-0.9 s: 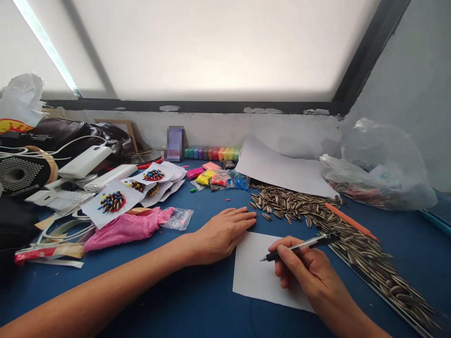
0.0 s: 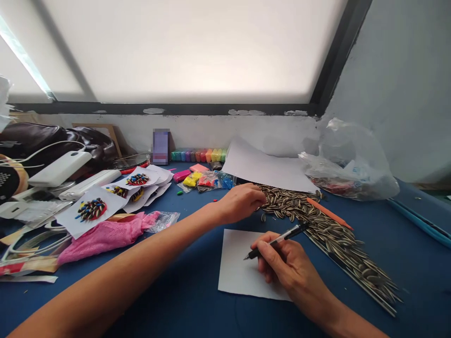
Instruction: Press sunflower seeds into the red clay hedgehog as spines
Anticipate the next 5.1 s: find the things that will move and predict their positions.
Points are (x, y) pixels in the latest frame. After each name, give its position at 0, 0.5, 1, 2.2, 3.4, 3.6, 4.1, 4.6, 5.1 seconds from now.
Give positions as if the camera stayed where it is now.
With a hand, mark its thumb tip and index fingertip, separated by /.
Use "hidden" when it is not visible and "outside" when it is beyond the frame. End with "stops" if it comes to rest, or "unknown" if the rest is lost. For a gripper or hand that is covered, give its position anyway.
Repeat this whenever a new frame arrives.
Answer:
black and clear pen: (276, 242) (277, 243) (281, 238) (277, 231) (270, 246) (271, 244) (274, 249) (268, 243) (267, 246)
left hand: (262, 203)/(267, 208) (265, 214)/(274, 212) (240, 235)/(236, 230) (238, 236)/(238, 237) (234, 235)/(246, 227) (234, 231)/(239, 232) (231, 247)/(237, 244) (230, 247)/(238, 244) (228, 255)/(238, 243)
right hand: (256, 239)/(253, 258) (255, 241)/(251, 259) (259, 234)/(254, 250) (257, 229)/(252, 242) (240, 247)/(241, 258) (240, 249)/(240, 257) (246, 243)/(244, 253) (243, 240)/(244, 259) (244, 243)/(241, 255)

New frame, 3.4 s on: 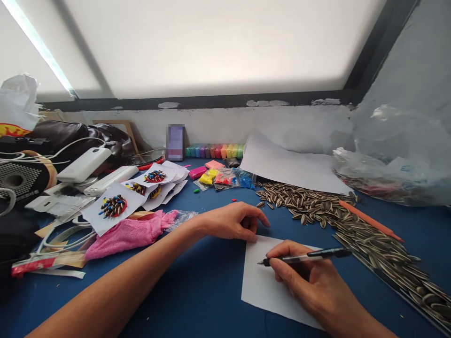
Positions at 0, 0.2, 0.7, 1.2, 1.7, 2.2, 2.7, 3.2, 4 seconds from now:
left hand: (257, 241)/(270, 232) (257, 237)/(264, 237) (255, 254)/(262, 251) (254, 254)/(263, 251) (253, 263)/(263, 250) (252, 263)/(263, 251) (254, 265)/(262, 251) (249, 263)/(262, 250) (254, 270)/(262, 251)
right hand: (268, 257)/(268, 268) (268, 259)/(266, 266) (276, 254)/(272, 264) (272, 249)/(272, 270) (273, 253)/(268, 264) (269, 254)/(266, 262) (273, 256)/(266, 255) (274, 255)/(268, 258) (272, 255)/(267, 262)

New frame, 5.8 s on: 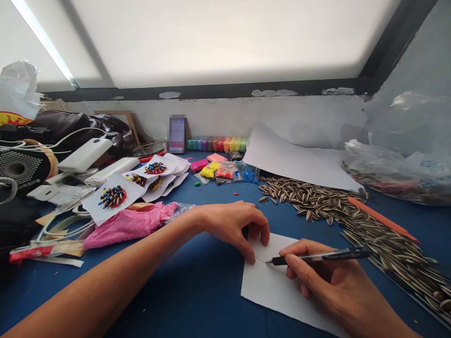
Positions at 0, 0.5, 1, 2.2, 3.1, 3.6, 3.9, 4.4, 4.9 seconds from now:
black and clear pen: (319, 257) (321, 255) (319, 250) (324, 252) (328, 251) (327, 253) (328, 252) (336, 252) (349, 252)
right hand: (283, 254)/(284, 271) (287, 250)/(286, 268) (287, 246)/(288, 267) (291, 247)/(287, 263) (294, 243)/(289, 259) (294, 245)/(288, 256) (294, 244)/(290, 256) (300, 242)/(297, 259) (309, 245)/(313, 270)

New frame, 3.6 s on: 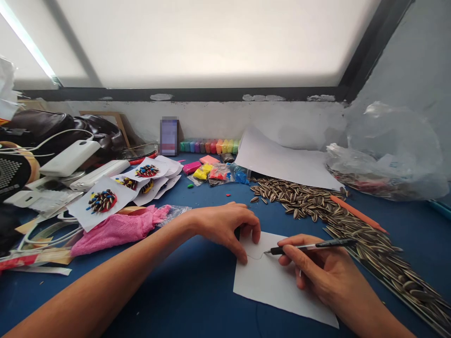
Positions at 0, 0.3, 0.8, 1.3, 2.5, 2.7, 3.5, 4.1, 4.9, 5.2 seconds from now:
black and clear pen: (310, 247) (311, 245) (317, 245) (329, 244) (345, 251) (344, 250) (343, 253) (312, 275) (298, 271) (303, 272)
right hand: (282, 241)/(277, 252) (281, 240)/(278, 252) (287, 238)/(284, 254) (294, 240)/(298, 264) (313, 255)/(334, 276) (312, 255)/(336, 277) (312, 255)/(338, 276) (279, 267)/(269, 262) (267, 266)/(256, 259) (269, 267)/(261, 263)

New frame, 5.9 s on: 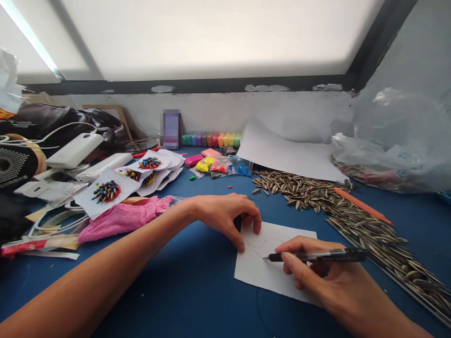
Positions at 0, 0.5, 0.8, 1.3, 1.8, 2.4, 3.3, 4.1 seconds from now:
black and clear pen: (315, 256) (322, 252) (326, 251) (335, 245) (340, 241) (343, 240) (336, 260) (338, 266)
left hand: (246, 253)/(256, 234) (245, 255)/(257, 235) (247, 255)/(257, 235) (247, 255)/(257, 235) (248, 255)/(258, 236) (247, 255)/(257, 236) (260, 227)/(264, 222) (256, 224)/(254, 226)
right hand: (281, 252)/(275, 263) (290, 251)/(291, 272) (295, 253)/(305, 277) (306, 246)/(325, 269) (312, 240)/(337, 263) (315, 237)/(339, 263) (295, 250)/(297, 282) (295, 255)/(297, 278)

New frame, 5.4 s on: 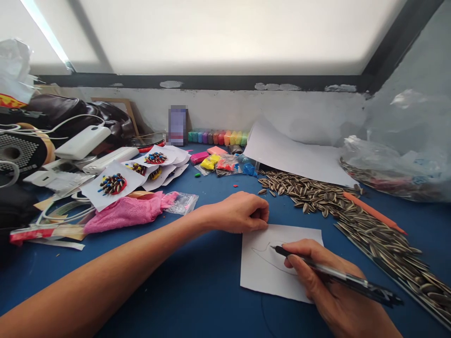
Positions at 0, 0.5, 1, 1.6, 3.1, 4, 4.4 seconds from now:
black and clear pen: (334, 274) (332, 271) (336, 276) (337, 277) (348, 276) stops
right hand: (291, 258)/(282, 253) (291, 256)/(282, 254) (295, 257)/(286, 260) (293, 262)/(287, 276) (304, 261)/(301, 281) (301, 263)/(302, 287) (304, 264)/(305, 288)

